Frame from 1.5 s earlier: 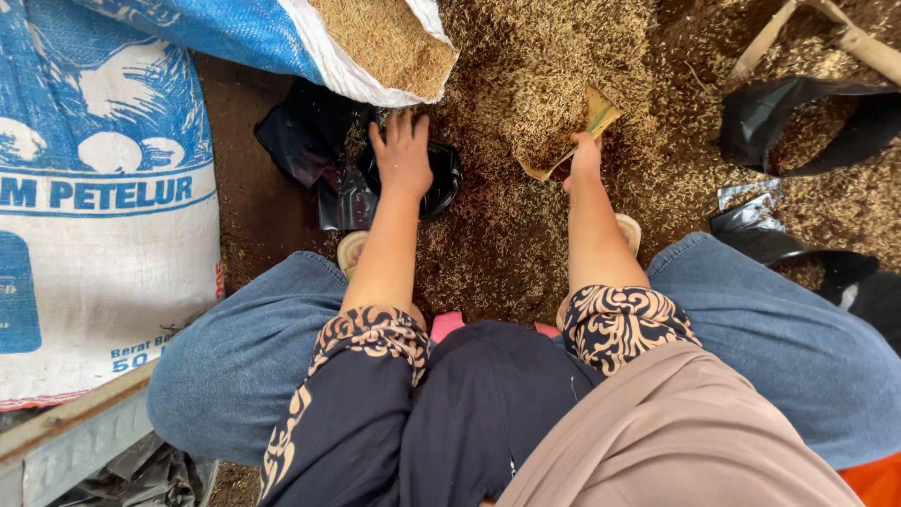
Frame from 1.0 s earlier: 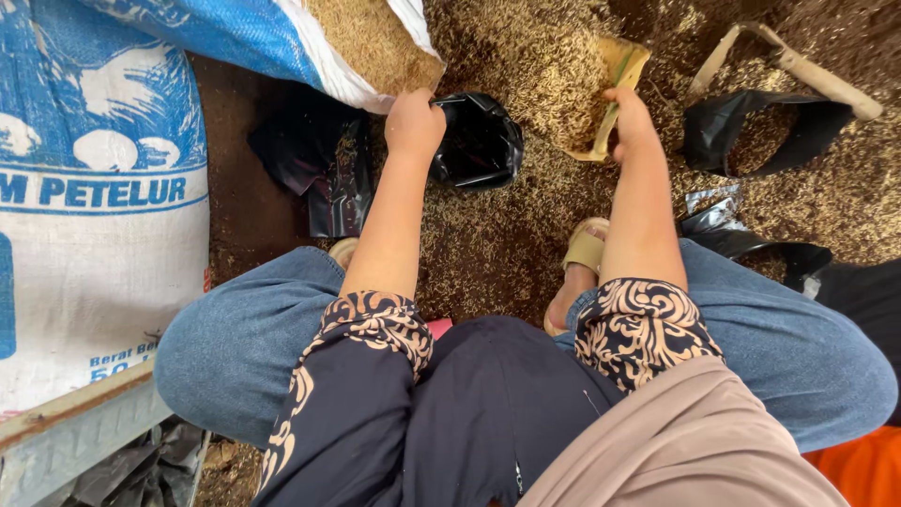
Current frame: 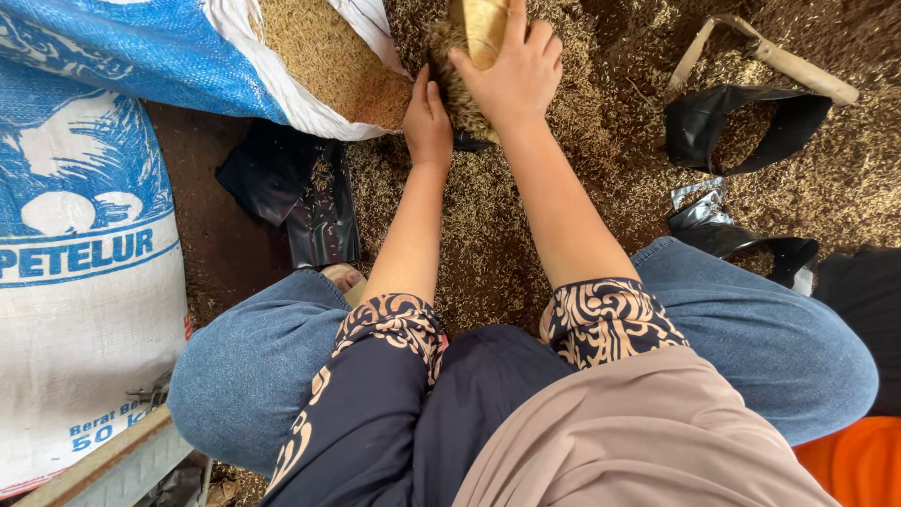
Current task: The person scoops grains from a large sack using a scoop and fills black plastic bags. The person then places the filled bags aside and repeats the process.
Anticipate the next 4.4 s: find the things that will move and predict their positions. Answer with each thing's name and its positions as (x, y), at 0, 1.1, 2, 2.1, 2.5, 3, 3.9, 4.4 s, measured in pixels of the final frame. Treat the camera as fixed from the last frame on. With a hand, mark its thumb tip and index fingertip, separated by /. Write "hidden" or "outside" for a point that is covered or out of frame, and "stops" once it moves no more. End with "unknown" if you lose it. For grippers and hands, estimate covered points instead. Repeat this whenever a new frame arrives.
yellow plastic scoop: (483, 28) (552, 126) (533, 136) (538, 120) (500, 68) (393, 3) (548, 102) (515, 81)
black plastic bag: (469, 106) (446, 93) (446, 93) (446, 93) (444, 98) (439, 108) (452, 107) (454, 105)
left hand: (432, 84)/(428, 67) (430, 143)/(407, 136) (455, 159)/(455, 169) (444, 145)/(438, 160) (432, 110)/(419, 104) (423, 114)/(426, 121) (426, 108)/(412, 103) (420, 101)/(416, 99)
right hand: (458, 55)/outside (570, 155)/(598, 120) (557, 147)/(558, 146) (571, 132)/(576, 135) (551, 56)/(566, 37) (463, 61)/(506, 8) (571, 102)/(609, 87) (488, 92)/(491, 81)

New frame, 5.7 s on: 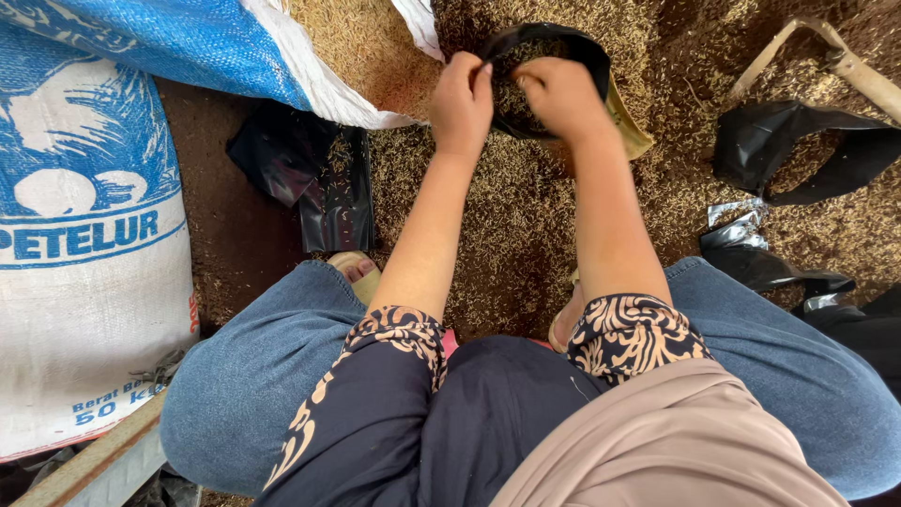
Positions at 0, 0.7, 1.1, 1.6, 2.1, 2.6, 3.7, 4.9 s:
black plastic bag: (543, 80) (559, 91) (563, 94) (579, 95) (548, 83) (540, 87) (564, 85) (574, 89)
left hand: (492, 68)/(485, 74) (530, 122)/(527, 113) (499, 117)/(493, 97) (516, 114)/(519, 107) (468, 111)/(469, 107) (497, 71)/(492, 66) (556, 110)/(554, 104) (578, 26)/(591, 5)
right hand: (532, 80)/(528, 70) (541, 94)/(546, 69) (573, 62)/(568, 70) (631, 43)/(622, 49) (520, 104)/(524, 101) (599, 51)/(600, 48) (532, 106)/(530, 95) (613, 102)/(624, 134)

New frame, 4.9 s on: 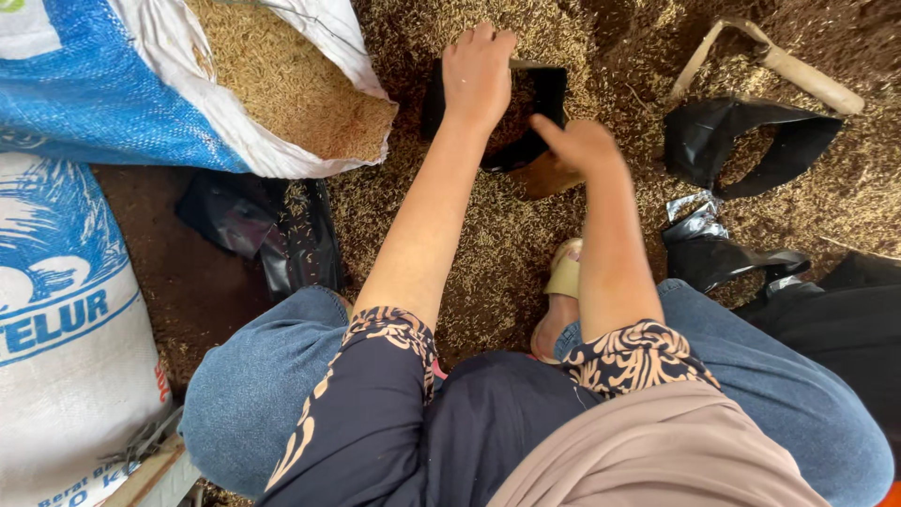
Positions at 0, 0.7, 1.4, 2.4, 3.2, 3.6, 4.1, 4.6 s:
yellow plastic scoop: (546, 169) (546, 169) (546, 169) (546, 169) (546, 169) (546, 169) (546, 169) (528, 157)
black plastic bag: (507, 115) (471, 105) (498, 127) (478, 141) (469, 136) (459, 136) (439, 126) (448, 123)
left hand: (498, 59)/(506, 39) (432, 138)/(415, 129) (459, 128)/(460, 124) (428, 119)/(410, 114) (434, 127)/(428, 127) (431, 137)/(402, 132) (386, 100)/(380, 117) (403, 196)/(408, 207)
right hand: (544, 124)/(561, 151) (513, 79)/(531, 44) (473, 139)/(476, 136) (447, 160)/(444, 131) (435, 175)/(428, 136) (492, 107)/(493, 94) (481, 91)/(494, 116) (569, 146)/(566, 116)

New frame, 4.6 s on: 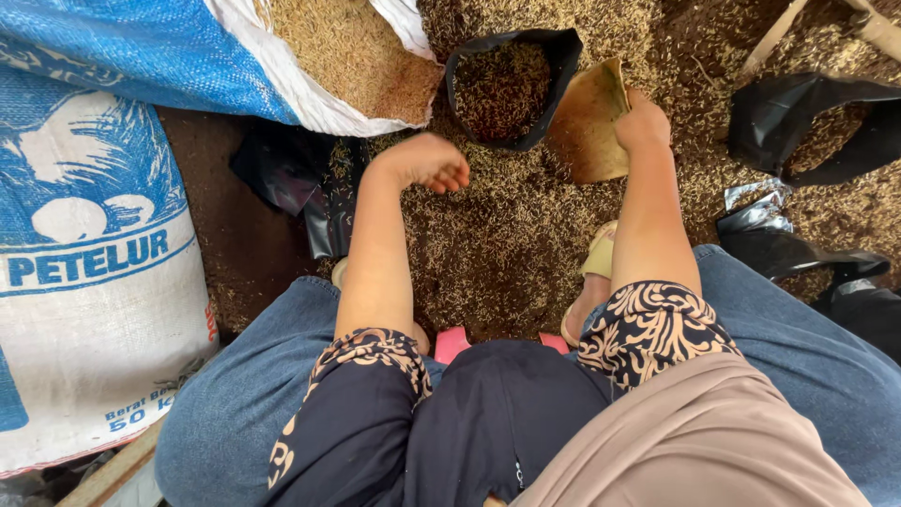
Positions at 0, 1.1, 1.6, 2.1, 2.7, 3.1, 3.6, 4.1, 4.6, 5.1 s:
yellow plastic scoop: (588, 124) (572, 158) (651, 101) (567, 110) (569, 59) (637, 112) (563, 169) stops
black plastic bag: (508, 89) (508, 89) (508, 89) (505, 88) (496, 95) (507, 90) (521, 94) (516, 82) (514, 74) (686, 94)
left hand: (454, 160)/(458, 172) (554, 174)/(537, 151) (505, 139)/(507, 169) (508, 142)/(515, 162) (516, 134)/(509, 153) (500, 119)/(466, 113) (486, 100)/(475, 117) (463, 53)/(442, 56) (456, 55)/(451, 69) (552, 46)/(544, 62)
right hand: (632, 119)/(632, 86) (586, 164)/(584, 144) (680, 95)/(687, 93) (604, 64)/(638, 69) (567, 10)/outside (663, 100)/(687, 115) (578, 56)/(605, 55) (570, 68)/(591, 68) (567, 65)/(578, 76) (722, 59)/(703, 69)

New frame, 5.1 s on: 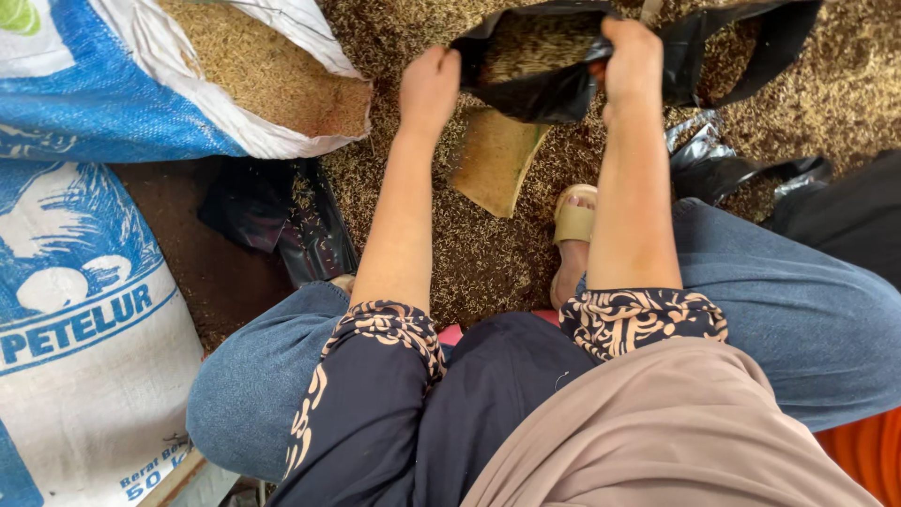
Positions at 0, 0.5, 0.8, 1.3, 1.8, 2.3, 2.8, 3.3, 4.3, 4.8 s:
black plastic bag: (538, 62) (680, 120) (749, 114) (802, 97) (802, 97) (802, 97) hidden hidden hidden hidden
black plastic bag: (244, 206) (244, 206) (244, 206) (244, 206) (244, 206) (244, 206) (244, 206) (244, 206) (284, 201) (373, 246)
left hand: (454, 51)/(453, 67) (600, 159)/(589, 165) (573, 156)/(566, 159) (560, 157)/(555, 156) (550, 154)/(547, 155) (537, 147)/(537, 147) (513, 129)/(513, 132) (432, 172)/(431, 168) (327, 222)/(327, 221) (397, 228)/(401, 224)
right hand: (610, 25)/(596, 39) (748, 90)/(728, 93) (800, 123)/(767, 118) (675, 137)/(678, 143) (721, 141)/(746, 137) (638, 89)/(667, 48) (699, 93)/(721, 68) (475, 81)/(466, 73) (372, 215)/(370, 210) (402, 214)/(394, 224)

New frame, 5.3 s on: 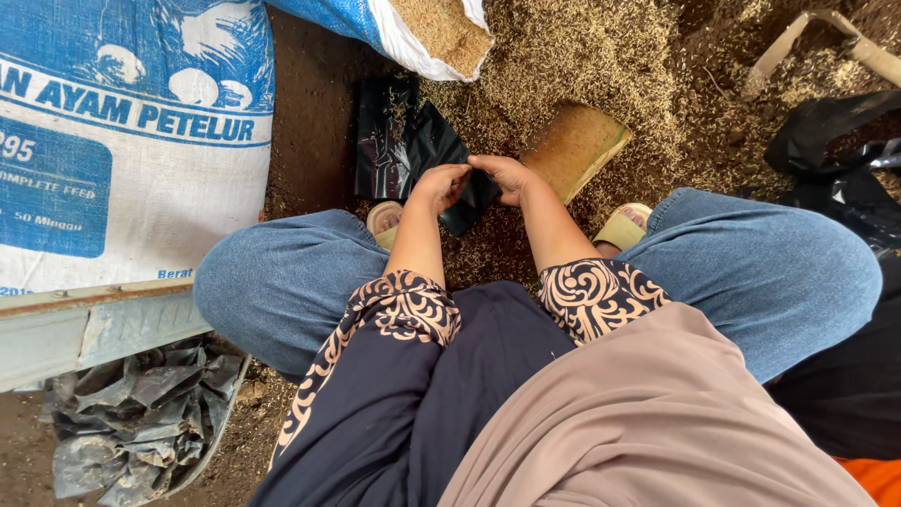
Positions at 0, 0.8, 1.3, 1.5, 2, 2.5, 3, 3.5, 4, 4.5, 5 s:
black plastic bag: (450, 166) (453, 166) (463, 156) (479, 160) (487, 160) (488, 127) (499, 101) (500, 80) (492, 89) (488, 103) (436, 57)
left hand: (466, 165)/(469, 167) (482, 173)/(477, 174) (459, 156)/(461, 157) (463, 145)/(468, 150) (465, 129)/(469, 134) (419, 109)/(428, 110) (405, 90)/(410, 92) (461, 109)/(419, 80) (468, 84)/(466, 76) (396, 60)/(395, 71) (345, 55)/(360, 57)
right hand: (470, 159)/(462, 168) (481, 160)/(468, 158) (490, 152)/(485, 144) (482, 134)/(483, 138) (519, 108)/(510, 123) (541, 104)/(540, 120) (584, 93)/(584, 95) (566, 70)/(560, 62) (504, 91)/(507, 92) (577, 93)/(576, 100) (478, 114)/(461, 122)

